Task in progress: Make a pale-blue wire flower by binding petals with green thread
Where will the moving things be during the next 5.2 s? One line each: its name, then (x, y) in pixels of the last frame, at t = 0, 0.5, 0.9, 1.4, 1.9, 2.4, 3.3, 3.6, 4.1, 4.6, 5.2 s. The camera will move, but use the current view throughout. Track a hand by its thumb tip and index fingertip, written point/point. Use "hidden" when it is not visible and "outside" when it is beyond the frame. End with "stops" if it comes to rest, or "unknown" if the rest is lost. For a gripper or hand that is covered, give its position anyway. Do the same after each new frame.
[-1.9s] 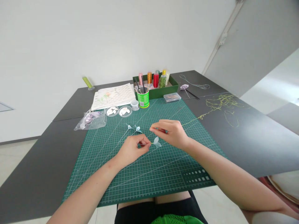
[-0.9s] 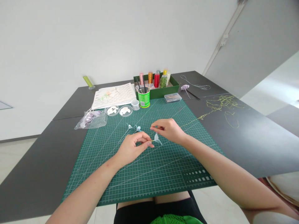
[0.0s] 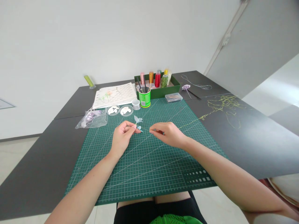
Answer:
pale-blue petal sprig on wire: (137, 120) (140, 123) (151, 136) (159, 149) (160, 148) (152, 134) (142, 124) (136, 120) (134, 119) (137, 122) (135, 119)
left hand: (137, 125)/(136, 128) (139, 128)/(138, 131) (147, 140)/(146, 143) (153, 150)/(153, 153) (153, 149)/(152, 151) (146, 138)/(145, 141) (141, 128)/(138, 131) (134, 124)/(132, 129) (132, 124)/(129, 128) (136, 126)/(134, 130) (134, 124)/(133, 127)
right hand: (151, 131)/(150, 133) (151, 132)/(150, 134) (152, 130)/(151, 132) (152, 129)/(151, 131) (152, 128)/(153, 130) (152, 131)/(154, 134) (151, 131)/(141, 132) (150, 127)/(154, 135) (178, 103)/(177, 99) (142, 136)/(137, 126) (147, 133)/(146, 135)

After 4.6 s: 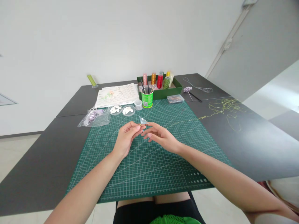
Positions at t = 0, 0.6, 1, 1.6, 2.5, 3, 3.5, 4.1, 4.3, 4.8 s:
pale-blue petal sprig on wire: (143, 121) (140, 119) (145, 123) (161, 140) (156, 132) (145, 121) (145, 122) (152, 132) (155, 135) (161, 141)
left hand: (141, 126)/(139, 130) (139, 124)/(138, 127) (143, 128)/(142, 131) (153, 143)/(154, 146) (150, 137)/(150, 139) (141, 126)/(140, 128) (141, 127)/(141, 129) (147, 134)/(146, 138) (149, 137)/(149, 140) (153, 142)/(154, 144)
right hand: (147, 135)/(142, 125) (152, 132)/(150, 135) (156, 137)/(151, 137) (157, 127)/(156, 129) (152, 131)/(151, 132) (151, 135)/(149, 136) (152, 135)/(150, 137) (155, 130)/(153, 133) (155, 129)/(153, 132) (155, 126)/(154, 129)

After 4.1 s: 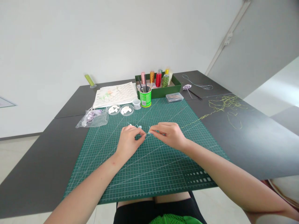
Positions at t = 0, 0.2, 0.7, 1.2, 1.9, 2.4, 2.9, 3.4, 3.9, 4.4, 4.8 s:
pale-blue petal sprig on wire: (149, 132) (153, 135) (158, 141) (154, 134) (140, 121) (144, 123) (141, 122) (144, 124) (145, 125) (142, 123) (145, 125)
left hand: (144, 135)/(144, 138) (147, 137)/(147, 140) (151, 142)/(151, 145) (148, 136)/(148, 139) (138, 125)/(137, 127) (142, 128)/(142, 130) (140, 127)/(140, 128) (143, 129)/(143, 130) (145, 131)/(145, 131) (140, 128)/(140, 131) (141, 129)/(142, 131)
right hand: (151, 130)/(150, 133) (152, 130)/(150, 132) (152, 126)/(151, 129) (152, 127)/(152, 129) (150, 132)/(149, 135) (150, 136)/(149, 140) (150, 134)/(149, 137) (148, 134)/(142, 128) (145, 130)/(145, 131) (147, 132)/(147, 135) (152, 133)/(150, 136)

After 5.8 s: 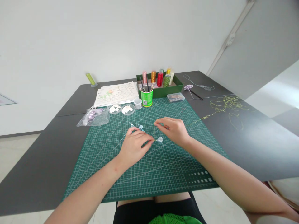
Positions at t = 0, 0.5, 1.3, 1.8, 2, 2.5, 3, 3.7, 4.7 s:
pale-blue petal sprig on wire: (160, 139) (152, 129) (142, 121) (149, 127) (153, 134) (159, 143) (159, 140) (145, 124) (147, 125)
left hand: (152, 139)/(153, 142) (146, 132)/(147, 134) (139, 125)/(138, 128) (145, 132)/(145, 135) (147, 137)/(148, 140) (152, 142)/(153, 146) (150, 141)/(151, 144) (142, 128)/(142, 131) (145, 130)/(145, 133)
right hand: (157, 124)/(155, 124) (151, 129)/(151, 131) (151, 133)/(150, 135) (152, 130)/(152, 134) (152, 129)/(152, 133) (153, 127)/(153, 130) (153, 127)/(155, 130) (147, 145)/(151, 146) (146, 129)/(146, 130)

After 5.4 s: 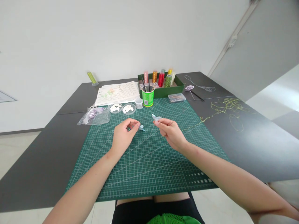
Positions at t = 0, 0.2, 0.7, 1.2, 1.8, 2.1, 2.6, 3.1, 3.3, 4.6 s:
pale-blue petal sprig on wire: (156, 119) (158, 117) (156, 118) (153, 122) (151, 125) (150, 125) (151, 124) (151, 124) (152, 124) (149, 123)
pale-blue petal sprig on wire: (142, 128) (142, 128) (142, 128) (141, 123) (144, 124) (144, 124) (145, 127) (146, 127) (147, 125) (143, 120)
left hand: (140, 124)/(140, 125) (135, 128)/(137, 130) (139, 130)/(140, 133) (146, 125)/(144, 129) (148, 128)/(149, 128) (149, 128)/(149, 128) (150, 130)/(146, 124) (152, 132)/(155, 129) (152, 132)/(157, 131) (148, 128)/(148, 132)
right hand: (154, 122)/(154, 126) (157, 119)/(158, 124) (155, 121)/(156, 125) (152, 125)/(153, 129) (149, 129)/(151, 132) (149, 128)/(151, 131) (150, 128)/(150, 131) (151, 127)/(154, 132) (151, 126)/(154, 131) (150, 129)/(147, 130)

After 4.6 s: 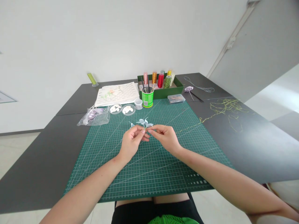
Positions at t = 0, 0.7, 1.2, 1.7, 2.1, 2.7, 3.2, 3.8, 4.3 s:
pale-blue petal sprig on wire: (148, 124) (151, 131) (159, 145) (160, 144) (150, 129) (139, 118) (140, 119) (152, 132) (162, 144)
pale-blue petal sprig on wire: (142, 122) (149, 128) (158, 140) (159, 138) (147, 124) (137, 116) (138, 116) (151, 129) (161, 140)
left hand: (147, 130)/(147, 133) (145, 134)/(146, 139) (149, 144)/(150, 150) (151, 143)/(151, 149) (142, 132)/(143, 137) (133, 124)/(134, 127) (134, 124)/(134, 126) (146, 134)/(145, 137) (153, 144)/(154, 148)
right hand: (148, 130)/(146, 132) (158, 124)/(156, 130) (158, 120)/(154, 120) (155, 122)/(153, 122) (153, 128)/(152, 130) (150, 134)/(151, 137) (150, 139)/(150, 142) (159, 132)/(154, 135) (160, 123)/(154, 125)

